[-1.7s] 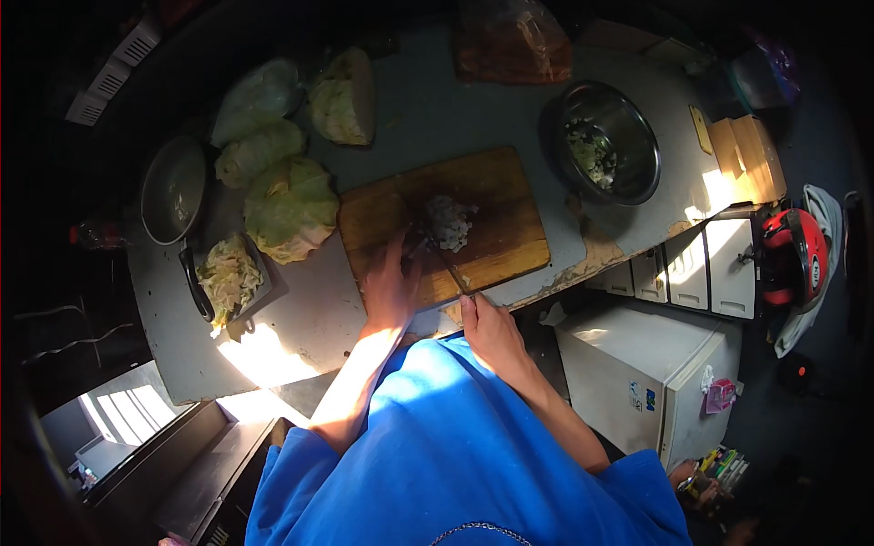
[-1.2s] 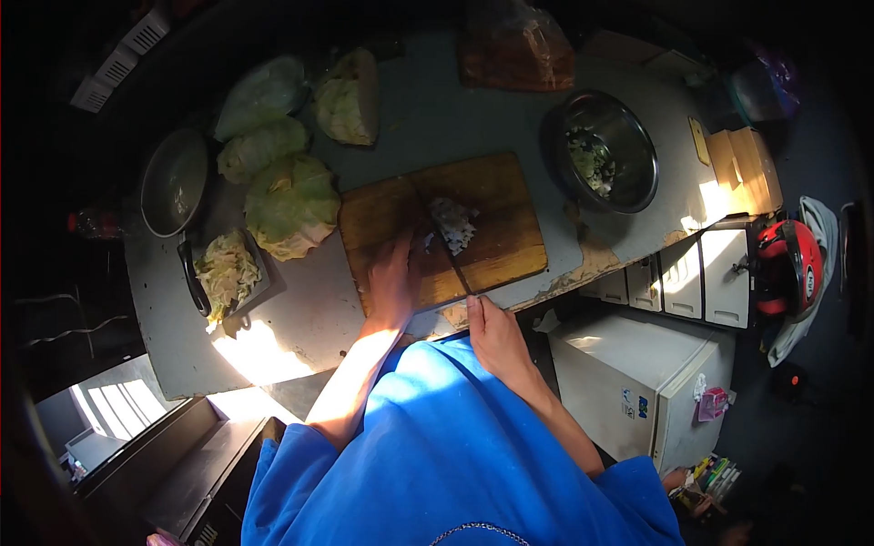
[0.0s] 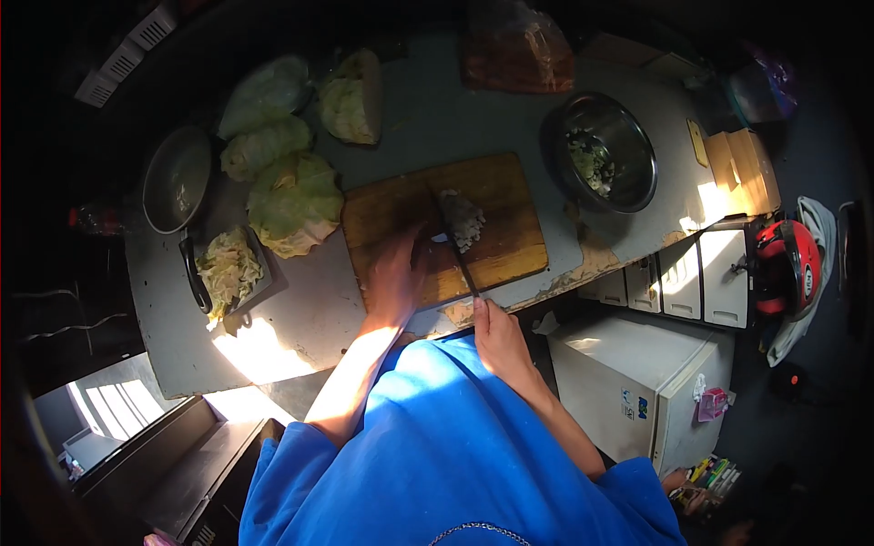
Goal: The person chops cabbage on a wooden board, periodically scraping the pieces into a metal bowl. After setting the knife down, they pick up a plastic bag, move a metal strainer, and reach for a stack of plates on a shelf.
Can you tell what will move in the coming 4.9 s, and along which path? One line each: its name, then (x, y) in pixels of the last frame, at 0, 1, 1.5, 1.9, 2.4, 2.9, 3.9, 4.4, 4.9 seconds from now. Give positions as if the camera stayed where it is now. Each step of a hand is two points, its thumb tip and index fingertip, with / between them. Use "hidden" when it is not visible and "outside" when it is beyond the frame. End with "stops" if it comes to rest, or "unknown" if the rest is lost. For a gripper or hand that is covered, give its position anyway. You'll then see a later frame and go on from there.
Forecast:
kitchen knife: (459, 255) (454, 262) (502, 249) (517, 245) (520, 250) (507, 243) (498, 233) (499, 231) (517, 227)
pile of finely chopped cabbage: (462, 221) (462, 221) (462, 221) (461, 233) (462, 226) (470, 223) (485, 219) stops
left hand: (422, 249)/(419, 222) (441, 281)/(434, 250) (457, 264)/(429, 231) (480, 244)/(455, 192) (475, 254)/(465, 207) (481, 239)/(443, 204) (486, 226)/(483, 210) stops
right hand: (478, 300)/(479, 316) (478, 301)/(480, 315) (523, 293)/(520, 310) (533, 285)/(532, 297) (539, 276)/(538, 275) (537, 270)/(534, 274) (522, 272)/(525, 283) (525, 270)/(527, 286) (537, 267)/(537, 281)

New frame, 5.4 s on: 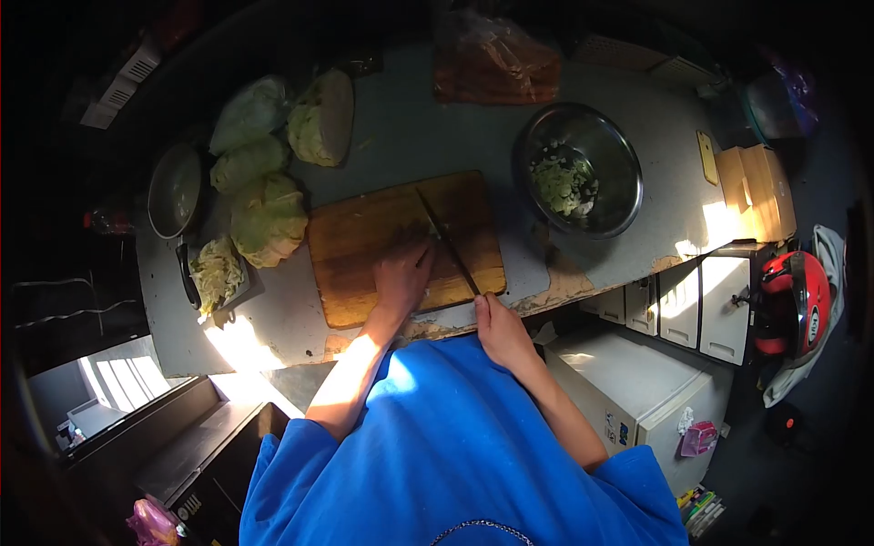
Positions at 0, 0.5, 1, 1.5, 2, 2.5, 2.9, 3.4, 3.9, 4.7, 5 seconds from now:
kitchen knife: (455, 255) (456, 256) (449, 253) (462, 259) (449, 266) (444, 260) (455, 257) (454, 260) (444, 263) (453, 283) (449, 248)
left hand: (432, 246)/(432, 238) (432, 245)/(430, 236) (430, 247)/(430, 235) (428, 249)/(427, 236) (425, 266)/(415, 241) (419, 264)/(414, 241) (423, 262)/(417, 238) (412, 269)/(403, 246) (416, 265)/(413, 242) (424, 267)/(424, 248) (417, 272)/(415, 255)
right hand: (479, 298)/(484, 307) (483, 296)/(486, 308) (469, 292)/(478, 305) (487, 297)/(489, 315) (471, 301)/(480, 311) (471, 298)/(478, 312) (478, 300)/(483, 309) (478, 302)/(481, 311) (474, 302)/(482, 312) (481, 312)/(471, 341) (481, 291)/(491, 276)

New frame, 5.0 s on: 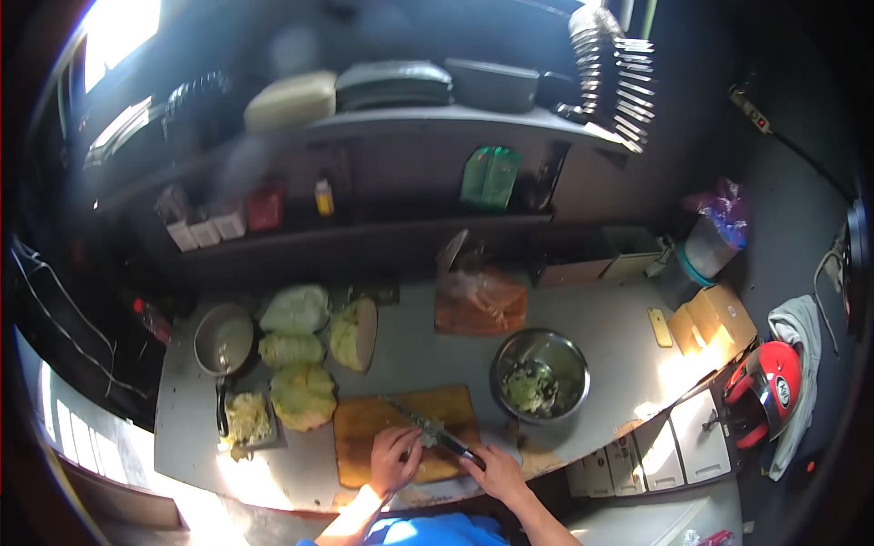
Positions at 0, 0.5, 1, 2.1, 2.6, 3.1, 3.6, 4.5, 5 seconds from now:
small wire strainer basket: (591, 23) (591, 23) (599, 21) (660, 43) (275, 465) hidden outside outside hidden
left hand: (420, 445)/(419, 433) (384, 444)/(386, 435) (419, 422)/(416, 408) (430, 424)/(422, 406) (407, 473)/(404, 461) (352, 475)/(348, 466) (336, 489)/(343, 493) outside outside
right hand: (464, 462)/(472, 453) (595, 231)/(602, 228) (631, 35)/(635, 37) (706, 83)/(694, 79) (313, 463)/(308, 474) outside outside outside outside

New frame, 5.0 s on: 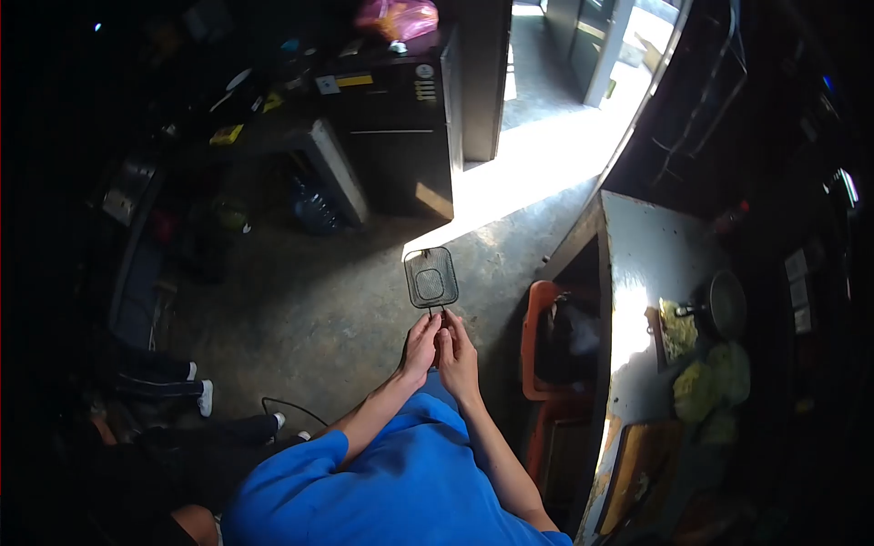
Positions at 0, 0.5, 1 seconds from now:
small wire strainer basket: (430, 277) (329, 191) (282, 120)
left hand: (436, 315)/(450, 315) (322, 210)/(328, 215) (266, 160)/(270, 162)
right hand: (445, 329)/(447, 311) (353, 207)/(347, 214) (292, 122)/(290, 130)

